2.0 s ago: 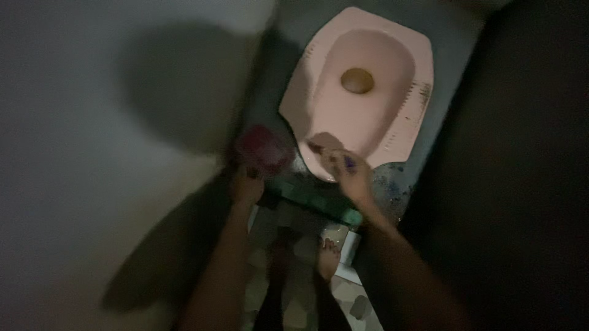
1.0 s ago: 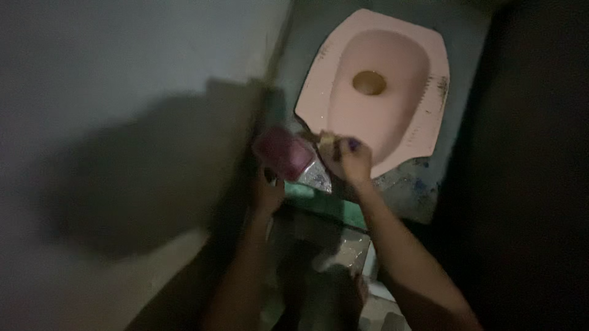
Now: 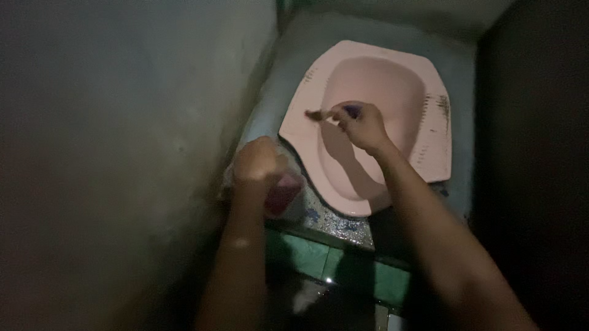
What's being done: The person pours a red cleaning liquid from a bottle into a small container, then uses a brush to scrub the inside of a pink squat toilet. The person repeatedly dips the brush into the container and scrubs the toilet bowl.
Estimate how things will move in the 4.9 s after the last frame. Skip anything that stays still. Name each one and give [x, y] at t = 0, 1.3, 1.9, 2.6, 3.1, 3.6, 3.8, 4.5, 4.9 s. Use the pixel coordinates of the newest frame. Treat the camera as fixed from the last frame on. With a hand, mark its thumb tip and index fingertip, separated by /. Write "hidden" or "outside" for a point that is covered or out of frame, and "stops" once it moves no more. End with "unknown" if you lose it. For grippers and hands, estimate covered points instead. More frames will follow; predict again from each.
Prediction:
small clear plastic container: [274, 188] [270, 172] [272, 167] [269, 159] [267, 155] [270, 155] [265, 154] [268, 169] [266, 180]
small paintbrush with purple handle: [332, 114] [336, 127] [311, 126] [319, 84] [315, 99] [311, 107] [320, 111] [321, 153] [299, 193]
left hand: [280, 157]/[269, 158] [274, 165]/[269, 155] [275, 163]/[264, 152] [278, 154]/[267, 146] [274, 152]/[268, 144] [263, 146]/[258, 138] [243, 131]/[236, 125] [274, 155]/[271, 156] [257, 177]/[253, 181]
right hand: [336, 113]/[335, 114] [333, 134]/[330, 136] [318, 116]/[313, 121] [317, 83]/[307, 85] [326, 96]/[320, 92] [319, 103]/[311, 100] [323, 111]/[319, 106] [326, 154]/[320, 153] [298, 202]/[294, 187]

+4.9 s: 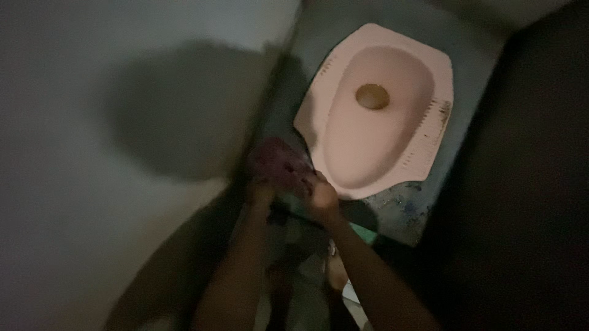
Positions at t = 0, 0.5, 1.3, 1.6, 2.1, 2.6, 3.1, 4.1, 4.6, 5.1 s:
small clear plastic container: [280, 165] [280, 165] [279, 157] [278, 158] [278, 158] [278, 166] [279, 171] [288, 182] [298, 169] [324, 161]
small paintbrush with purple handle: [305, 177] [319, 170] [330, 121] [346, 123] [339, 130] [322, 130] [338, 164] [372, 197] [401, 199] [412, 192]
left hand: [273, 164]/[270, 162] [269, 167]/[264, 165] [268, 167]/[261, 166] [271, 166]/[263, 165] [273, 170]/[263, 169] [269, 177]/[261, 181] [273, 184]/[261, 184] [279, 194]/[271, 196] [290, 185]/[277, 178] [315, 171]/[308, 166]
right hand: [303, 185]/[301, 172] [325, 172]/[319, 170] [332, 124]/[331, 126] [346, 125]/[343, 121] [347, 137]/[345, 136] [330, 133]/[325, 128] [347, 162]/[339, 158] [370, 203]/[364, 198] [399, 205]/[395, 199] [412, 199]/[408, 196]

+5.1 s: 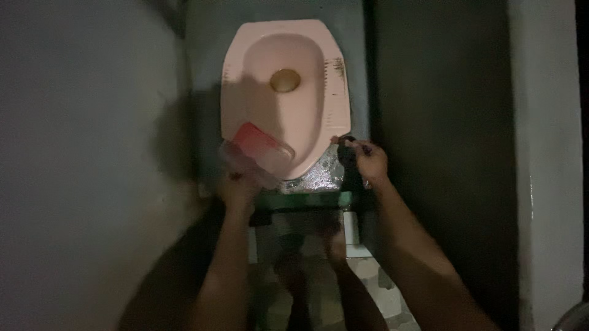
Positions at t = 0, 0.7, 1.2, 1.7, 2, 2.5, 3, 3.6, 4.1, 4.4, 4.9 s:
small clear plastic container: [257, 155] [270, 154] [270, 152] [270, 149] [272, 148] [271, 143] [270, 147] [262, 155] [258, 158] [267, 160] [269, 184]
small paintbrush with purple handle: [351, 143] [341, 141] [339, 139] [344, 122] [351, 104] [355, 88] [348, 90] [348, 107] [353, 137] [327, 184] [350, 241]
left hand: [251, 167]/[247, 165] [264, 164]/[263, 166] [263, 166]/[256, 166] [264, 160]/[263, 163] [264, 163]/[260, 165] [262, 159]/[258, 160] [262, 162]/[254, 163] [256, 169]/[250, 169] [245, 177]/[242, 176] [251, 180]/[249, 176] [243, 214]/[240, 200]
right hand: [353, 150]/[350, 148] [347, 138]/[345, 137] [347, 135]/[343, 135] [347, 120]/[346, 121] [352, 107]/[352, 107] [354, 91]/[352, 88] [351, 92]/[352, 88] [353, 109]/[347, 112] [368, 136]/[354, 133] [338, 188]/[330, 179] [367, 256]/[360, 223]

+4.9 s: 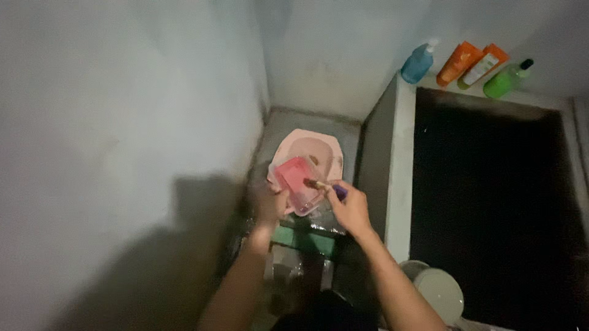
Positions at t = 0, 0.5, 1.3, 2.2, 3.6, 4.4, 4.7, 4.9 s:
small clear plastic container: [300, 185] [305, 178] [318, 151] [312, 157] [310, 162] [308, 166] stops
small paintbrush with purple handle: [325, 188] [333, 178] [357, 154] [342, 172] stops
left hand: [287, 193]/[286, 189] [293, 189]/[288, 188] [303, 158]/[299, 157] [302, 162]/[299, 163] [300, 169]/[296, 169] stops
right hand: [328, 189]/[329, 186] [334, 179]/[334, 175] [365, 153]/[360, 151] [343, 173]/[344, 172] stops

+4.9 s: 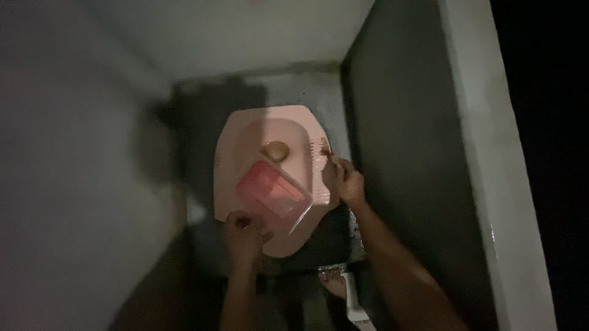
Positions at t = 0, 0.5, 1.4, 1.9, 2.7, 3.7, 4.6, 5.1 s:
small clear plastic container: [273, 196] [273, 198] [274, 201] [276, 200] [276, 201] [263, 201] [261, 205] [245, 200]
small paintbrush with purple handle: [335, 160] [330, 155] [331, 175] [326, 167] [334, 147] [326, 137] [310, 115] [308, 112]
left hand: [259, 215]/[254, 214] [257, 222]/[250, 219] [260, 223]/[252, 222] [264, 218]/[257, 218] [264, 223]/[257, 222] [251, 225]/[246, 223] [248, 226]/[243, 226] [235, 222]/[231, 224]
right hand: [335, 165]/[336, 160] [331, 161]/[332, 155] [335, 177]/[334, 171] [329, 169]/[330, 162] [337, 146]/[337, 144] [324, 138]/[320, 135] [307, 115]/[307, 114] [296, 116]/[300, 113]

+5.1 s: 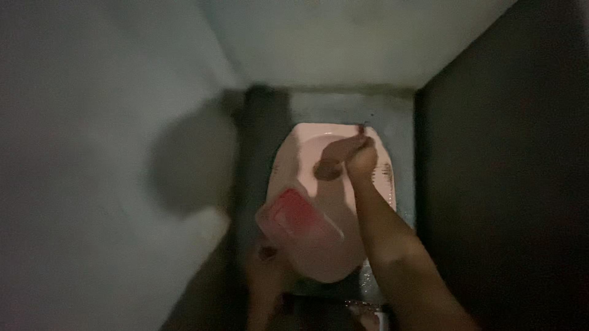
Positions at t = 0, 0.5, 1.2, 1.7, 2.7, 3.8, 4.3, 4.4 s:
small clear plastic container: [298, 222] [290, 226] [284, 215] [281, 214] [281, 216] [282, 219] [287, 223] [289, 220]
small paintbrush with purple handle: [364, 139] [317, 142] [315, 137] [295, 162] [302, 142] [360, 147] [367, 166] [382, 170]
left hand: [287, 245]/[278, 245] [278, 247]/[274, 250] [274, 235]/[268, 239] [273, 233]/[264, 235] [274, 233]/[264, 236] [276, 234]/[264, 240] [277, 239]/[271, 246] [280, 236]/[271, 241]
right hand: [352, 141]/[353, 138] [315, 148]/[316, 140] [317, 161]/[316, 141] [305, 163]/[298, 161] [307, 148]/[306, 140] [365, 150]/[367, 148] [369, 167]/[367, 170] [378, 175]/[380, 176]

